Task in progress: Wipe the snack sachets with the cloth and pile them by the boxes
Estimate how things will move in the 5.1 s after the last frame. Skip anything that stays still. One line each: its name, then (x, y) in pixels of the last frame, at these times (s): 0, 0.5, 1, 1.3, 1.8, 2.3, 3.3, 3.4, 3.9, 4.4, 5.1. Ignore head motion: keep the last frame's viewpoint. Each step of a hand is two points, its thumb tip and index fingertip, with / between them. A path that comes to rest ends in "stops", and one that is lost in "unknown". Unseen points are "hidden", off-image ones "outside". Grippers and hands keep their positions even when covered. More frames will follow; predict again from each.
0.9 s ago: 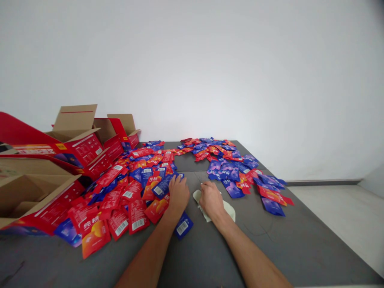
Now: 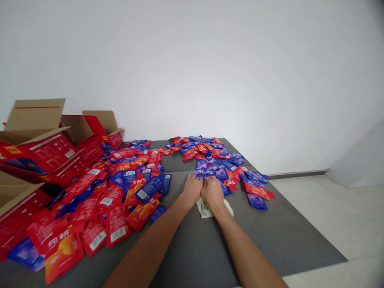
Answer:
pale green cloth: (212, 209) (206, 207) (210, 203) (205, 207) (203, 208) (203, 208) (200, 209) (201, 210) (208, 207) (205, 216) (202, 227)
blue snack sachet: (205, 173) (190, 182) (181, 177) (184, 182) (185, 188) (180, 183) (182, 187) (183, 190) (178, 184) (166, 183) (126, 221)
left hand: (202, 185)/(205, 182) (184, 188)/(187, 188) (183, 190)/(181, 174) (183, 196)/(185, 174) (184, 200)/(190, 178) (178, 189)/(180, 174) (180, 184)/(183, 175) (182, 185)/(186, 176) (175, 181)/(178, 172) (169, 188)/(168, 175) (169, 196)/(171, 183)
right hand: (207, 183)/(202, 180) (197, 182)/(193, 175) (184, 193)/(176, 189) (191, 185)/(184, 180) (193, 183)/(187, 176) (192, 183)/(187, 176) (189, 185)/(182, 178) (193, 183)/(186, 175) (184, 191)/(177, 185) (186, 199)/(178, 195) (189, 205)/(183, 203)

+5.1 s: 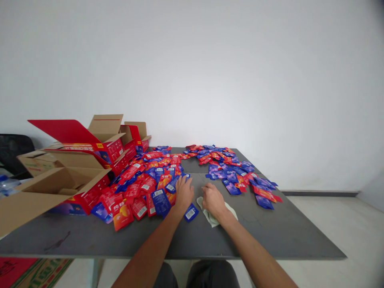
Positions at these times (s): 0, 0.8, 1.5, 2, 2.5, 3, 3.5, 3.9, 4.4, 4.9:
pale green cloth: (216, 212) (223, 205) (212, 197) (209, 197) (211, 196) (211, 194) (211, 196) (215, 196) (218, 196) (215, 197)
blue snack sachet: hidden (219, 174) (201, 176) (198, 177) (199, 181) (195, 176) (196, 178) stops
left hand: (191, 187)/(192, 179) (216, 178)/(220, 174) (200, 173)/(202, 175) (196, 188)/(201, 170) (196, 189)/(202, 173) (193, 175)/(193, 170) (196, 174)/(198, 172) (195, 172)/(199, 170) (196, 174)/(198, 171) (196, 177)/(199, 171)
right hand: (207, 195)/(202, 193) (220, 182)/(216, 181) (206, 177)/(203, 171) (203, 179)/(197, 175) (207, 178)/(201, 171) (204, 180)/(200, 173) (201, 181)/(196, 175) (199, 184)/(192, 180) (201, 183)/(193, 179) (203, 181)/(197, 177)

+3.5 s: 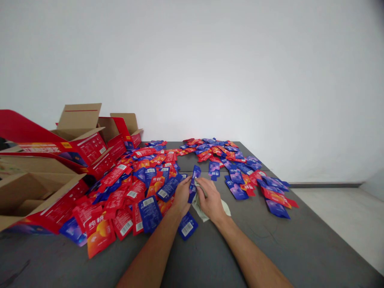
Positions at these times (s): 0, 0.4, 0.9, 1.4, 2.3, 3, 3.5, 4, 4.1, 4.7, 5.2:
pale green cloth: (213, 209) (219, 208) (223, 208) (218, 209) (215, 211) (223, 211) (224, 209) (228, 211) (229, 211) (227, 206) (224, 208)
blue snack sachet: (194, 183) (196, 181) (197, 183) (196, 185) (147, 184) (150, 191) stops
blue snack sachet: (214, 169) (214, 169) (214, 169) (214, 169) (214, 169) (214, 169) (210, 172) (203, 182) (203, 183) (199, 181) (197, 191)
left hand: (194, 179)/(196, 176) (192, 176)/(197, 173) (194, 179)/(197, 174) (194, 182)/(197, 173) (162, 186)/(160, 176) (212, 179)/(216, 172) (214, 184)/(215, 182) (206, 187)/(203, 183) (206, 189)/(205, 182) (197, 185)/(199, 173) (196, 201)/(204, 177)
right hand: (200, 188)/(194, 180) (198, 192)/(189, 186) (200, 191)/(191, 185) (203, 188)/(195, 182) (190, 197)/(181, 192) (217, 185)/(212, 182) (219, 185)/(215, 183) (213, 187)/(208, 184) (213, 187)/(208, 183) (201, 190)/(194, 184) (205, 187)/(197, 180)

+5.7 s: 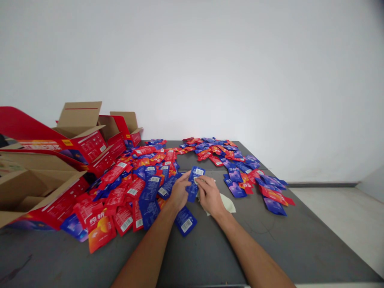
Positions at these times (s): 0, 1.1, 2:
pale green cloth: (223, 204) (212, 207) (222, 213)
blue snack sachet: (194, 182) (195, 184) (169, 174)
left hand: (193, 186)/(195, 171) (194, 177)/(198, 174) (174, 179)/(172, 169)
right hand: (201, 186)/(194, 181) (203, 184)/(197, 177) (210, 197)/(204, 195)

